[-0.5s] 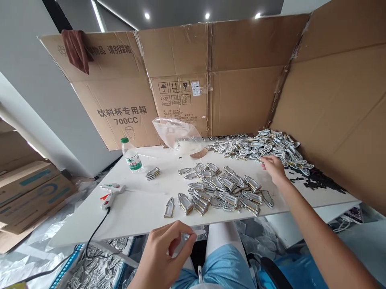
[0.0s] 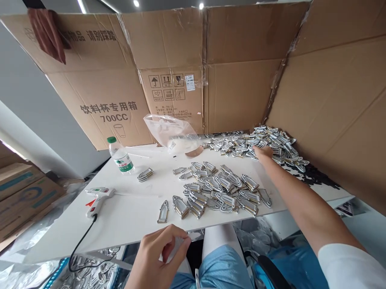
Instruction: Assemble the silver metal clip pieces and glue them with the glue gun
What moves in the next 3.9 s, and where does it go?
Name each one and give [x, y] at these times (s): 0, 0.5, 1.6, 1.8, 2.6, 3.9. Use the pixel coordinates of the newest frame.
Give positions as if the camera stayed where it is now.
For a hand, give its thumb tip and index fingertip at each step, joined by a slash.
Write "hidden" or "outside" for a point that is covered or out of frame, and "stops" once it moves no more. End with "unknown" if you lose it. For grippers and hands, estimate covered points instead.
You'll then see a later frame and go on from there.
silver metal clip: hidden hidden [219, 250] [215, 259] [215, 266] [223, 247]
left hand: [185, 236]/[186, 244] [186, 243]/[185, 251] [193, 278]/[205, 279] [197, 277]/[207, 277] [205, 278]/[212, 270] [209, 264]/[212, 252]
right hand: [255, 144]/[259, 144] [266, 146]/[264, 151] [213, 264]/[206, 209] [210, 287]/[204, 214] outside/[199, 220] [213, 246]/[212, 244]

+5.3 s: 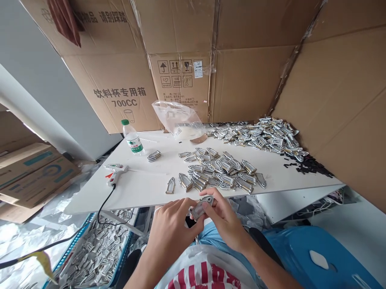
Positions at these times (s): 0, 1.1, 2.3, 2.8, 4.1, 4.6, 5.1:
silver metal clip: [202, 207] [157, 186] stops
silver metal clip: hidden hidden hidden [210, 183] [201, 197] [206, 193] [204, 196]
left hand: [198, 212]/[197, 210] [155, 183]/[152, 183] [176, 192]/[173, 204] [193, 200]/[177, 216] [198, 198]/[186, 211] [199, 200]/[201, 198] [198, 202]/[200, 203]

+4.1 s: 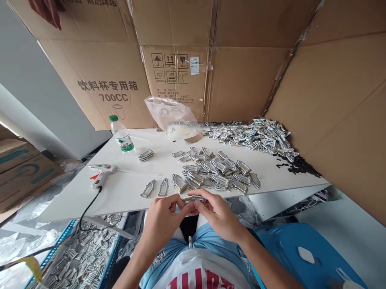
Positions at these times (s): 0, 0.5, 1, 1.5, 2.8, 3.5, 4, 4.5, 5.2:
silver metal clip: [196, 200] [202, 196] [200, 199] [194, 207] [189, 209] [147, 188] stops
left hand: [193, 202]/[180, 215] [195, 204]/[197, 201] [193, 206]/[195, 206] [194, 210]/[191, 206] [190, 215]/[185, 210] [152, 189]/[145, 192] [140, 181]/[145, 183] [151, 187]/[162, 182] [148, 186]/[153, 186]
right hand: [193, 201]/[186, 195] [195, 195]/[194, 192] [195, 197]/[195, 194] [193, 203]/[195, 194] [192, 203]/[191, 201] [202, 195]/[199, 199] [243, 151]/[244, 153] unknown

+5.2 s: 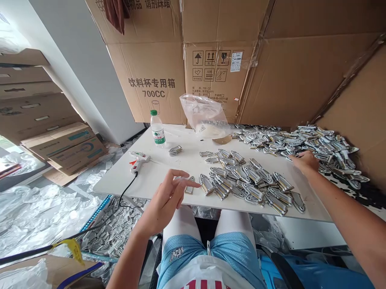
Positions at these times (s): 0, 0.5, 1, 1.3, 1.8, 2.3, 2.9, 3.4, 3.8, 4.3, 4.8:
silver metal clip: hidden hidden [313, 152] [258, 169] [224, 192] [220, 201] [220, 202] [221, 206] [222, 203] [217, 205] [216, 206]
left hand: [186, 180]/[188, 180] [185, 180]/[187, 183] [187, 175]/[187, 181] [194, 177]/[192, 184] [218, 196]/[213, 205] [223, 205]/[219, 209] [223, 203]/[211, 207] [226, 207]/[210, 208] [226, 208]/[211, 210] [224, 209]/[215, 207] [217, 215]/[212, 206]

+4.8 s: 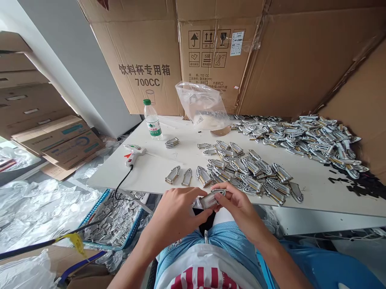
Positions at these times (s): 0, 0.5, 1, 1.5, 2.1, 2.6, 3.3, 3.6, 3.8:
silver metal clip: [211, 199] [181, 175] [173, 172] [173, 173] stops
silver metal clip: hidden hidden hidden hidden hidden hidden [308, 154] [251, 184] [239, 193]
left hand: [212, 208]/[208, 199] [180, 182]/[176, 179] [174, 174]/[167, 175] [174, 177]/[167, 177] [165, 168]/[174, 168] [176, 173]/[185, 176] [195, 187]/[202, 201] [213, 206]/[205, 221] [217, 210]/[205, 221]
right hand: [216, 192]/[210, 190] [221, 187]/[216, 187] [222, 187]/[218, 194] [227, 185]/[223, 187] [291, 153]/[294, 153] [292, 149]/[298, 150] [299, 153]/[315, 143] [252, 186]/[252, 169] [240, 193]/[235, 176]

